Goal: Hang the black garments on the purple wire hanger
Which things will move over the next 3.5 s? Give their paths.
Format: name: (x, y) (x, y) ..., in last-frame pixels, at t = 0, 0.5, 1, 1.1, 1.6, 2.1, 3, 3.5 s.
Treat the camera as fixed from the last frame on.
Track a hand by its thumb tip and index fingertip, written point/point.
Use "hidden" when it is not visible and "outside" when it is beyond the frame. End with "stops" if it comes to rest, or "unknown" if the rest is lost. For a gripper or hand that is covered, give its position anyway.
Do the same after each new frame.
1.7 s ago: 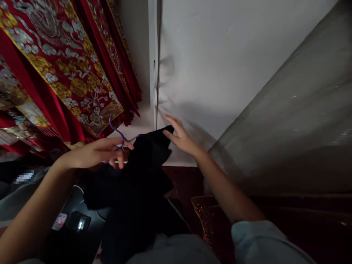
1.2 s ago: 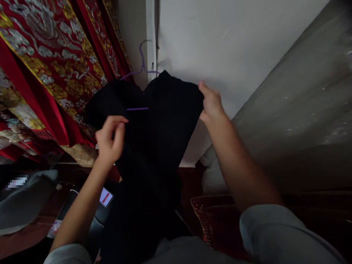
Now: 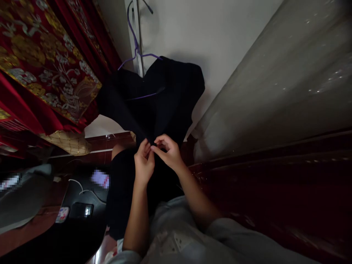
black zip-up dress: (153, 136) (153, 138) (151, 132) (150, 126) (154, 137) (150, 146) (144, 169) (142, 155)
left hand: (155, 148)/(148, 136) (157, 146)/(148, 137) (160, 155)/(160, 147) (158, 143)/(156, 134) (153, 62)/(146, 75) (92, 97)/(97, 107) (135, 123)/(145, 134) (119, 132)/(118, 134)
right hand: (152, 146)/(154, 144) (160, 140)/(160, 141) (149, 56)/(151, 66) (149, 50)/(148, 61) (149, 77)/(151, 87) (153, 115)/(152, 124) (139, 131)/(138, 131) (155, 90)/(158, 94)

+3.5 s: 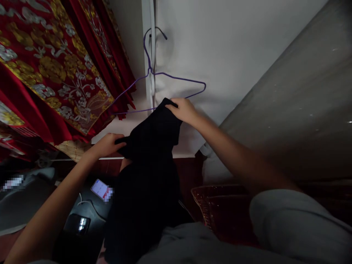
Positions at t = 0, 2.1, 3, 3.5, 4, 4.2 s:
black zip-up dress: (149, 172) (170, 143) (134, 190) (158, 153) (147, 156) (142, 160)
purple wire hanger: (151, 81) (133, 79) (124, 127) (170, 42) (161, 79) (161, 79)
left hand: (126, 145)/(125, 146) (133, 88)/(130, 91) (146, 125)/(143, 116) (126, 136)/(125, 132) (129, 169)/(127, 166) (115, 168)/(110, 168)

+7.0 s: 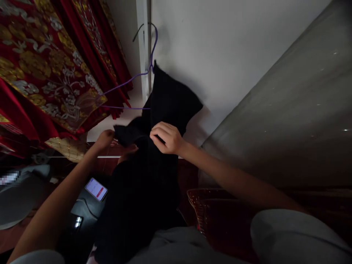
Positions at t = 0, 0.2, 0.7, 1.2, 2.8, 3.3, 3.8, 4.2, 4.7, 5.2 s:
black zip-up dress: (149, 165) (140, 177) (145, 178) (146, 173) (151, 147) (126, 203) (143, 166) (147, 159) (154, 156) (135, 152)
purple wire hanger: (150, 77) (150, 77) (150, 77) (162, 75) (148, 68) (106, 114) (112, 93) (144, 74) (143, 77) (140, 82)
left hand: (119, 129)/(116, 134) (124, 123)/(123, 127) (141, 159)/(143, 161) (110, 128)/(113, 131) (114, 98)/(114, 96) (125, 107)/(134, 112) (88, 99)/(87, 95) (131, 136)/(125, 131) (130, 136)/(133, 142) (137, 163)/(139, 165)
right hand: (153, 135)/(152, 138) (138, 143)/(137, 135) (155, 109)/(150, 108) (179, 104)/(189, 110) unknown

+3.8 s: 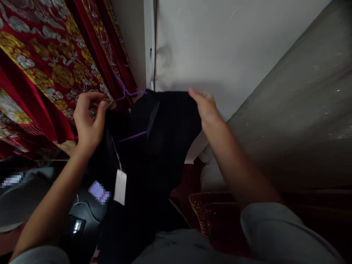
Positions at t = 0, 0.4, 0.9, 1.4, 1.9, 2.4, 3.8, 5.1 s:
black zip-up dress: (151, 165) (154, 160) (160, 157) (142, 152) (158, 154) (152, 151) (152, 159) (143, 179)
purple wire hanger: (127, 100) (153, 84) (152, 86) (151, 91) stops
left hand: (107, 104)/(105, 101) (139, 138)/(133, 134) (139, 138)/(140, 144) (146, 162)/(147, 165) (167, 175)/(169, 166) (159, 165)/(161, 166) (111, 116)/(118, 123) (135, 155)/(133, 160)
right hand: (187, 88)/(184, 99) (219, 87)/(210, 96) (214, 104)/(216, 101) (159, 161)/(164, 168) (163, 167)/(171, 181) (160, 160)/(156, 164) (160, 144)/(161, 151) (167, 109)/(169, 114)

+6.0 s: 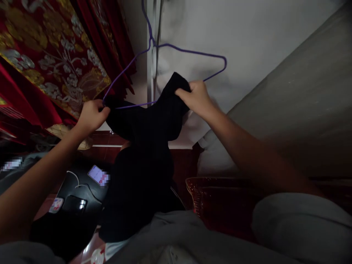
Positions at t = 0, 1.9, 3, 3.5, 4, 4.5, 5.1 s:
black zip-up dress: (144, 158) (148, 134) (134, 187) (150, 142) (150, 143) (153, 140) (153, 141)
purple wire hanger: (155, 59) (144, 44) (118, 142) (180, 31) (164, 46) stops
left hand: (107, 109)/(102, 116) (108, 70)/(100, 73) (152, 123)/(145, 125) (87, 105)/(85, 108) (143, 129)/(145, 117) (158, 155)/(149, 141) (162, 159)/(161, 156)
right hand: (177, 91)/(189, 95) (201, 81)/(187, 90) (149, 126)/(148, 114) (196, 86)/(211, 74) (193, 93)/(210, 71) (156, 153)/(160, 147) (164, 151)/(162, 151)

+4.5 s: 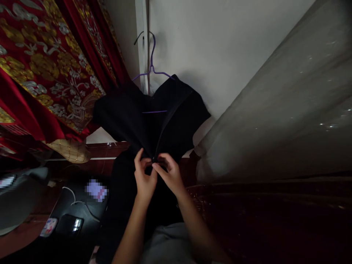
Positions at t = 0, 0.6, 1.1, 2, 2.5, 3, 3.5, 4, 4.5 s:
black zip-up dress: (150, 150) (150, 151) (143, 150) (153, 155) (149, 155) (149, 161) (143, 187) (145, 176) (143, 168)
purple wire hanger: (152, 79) (152, 79) (152, 79) (152, 79) (152, 79) (152, 79) (152, 79) (152, 79) (161, 74)
left hand: (155, 164)/(146, 151) (159, 167)/(157, 164) (165, 170)/(164, 175) (162, 91)/(161, 97) (160, 78)/(158, 87) (117, 133)/(125, 134) (155, 127)/(157, 125) (127, 153)/(130, 152) (111, 126)/(111, 131)
right hand: (153, 162)/(157, 157) (160, 160)/(158, 160) (159, 86)/(158, 89) (161, 85)/(161, 100) (152, 106)/(155, 114) (163, 151)/(167, 159) (148, 144)/(146, 141) (166, 109)/(162, 109) (177, 107)/(187, 113)

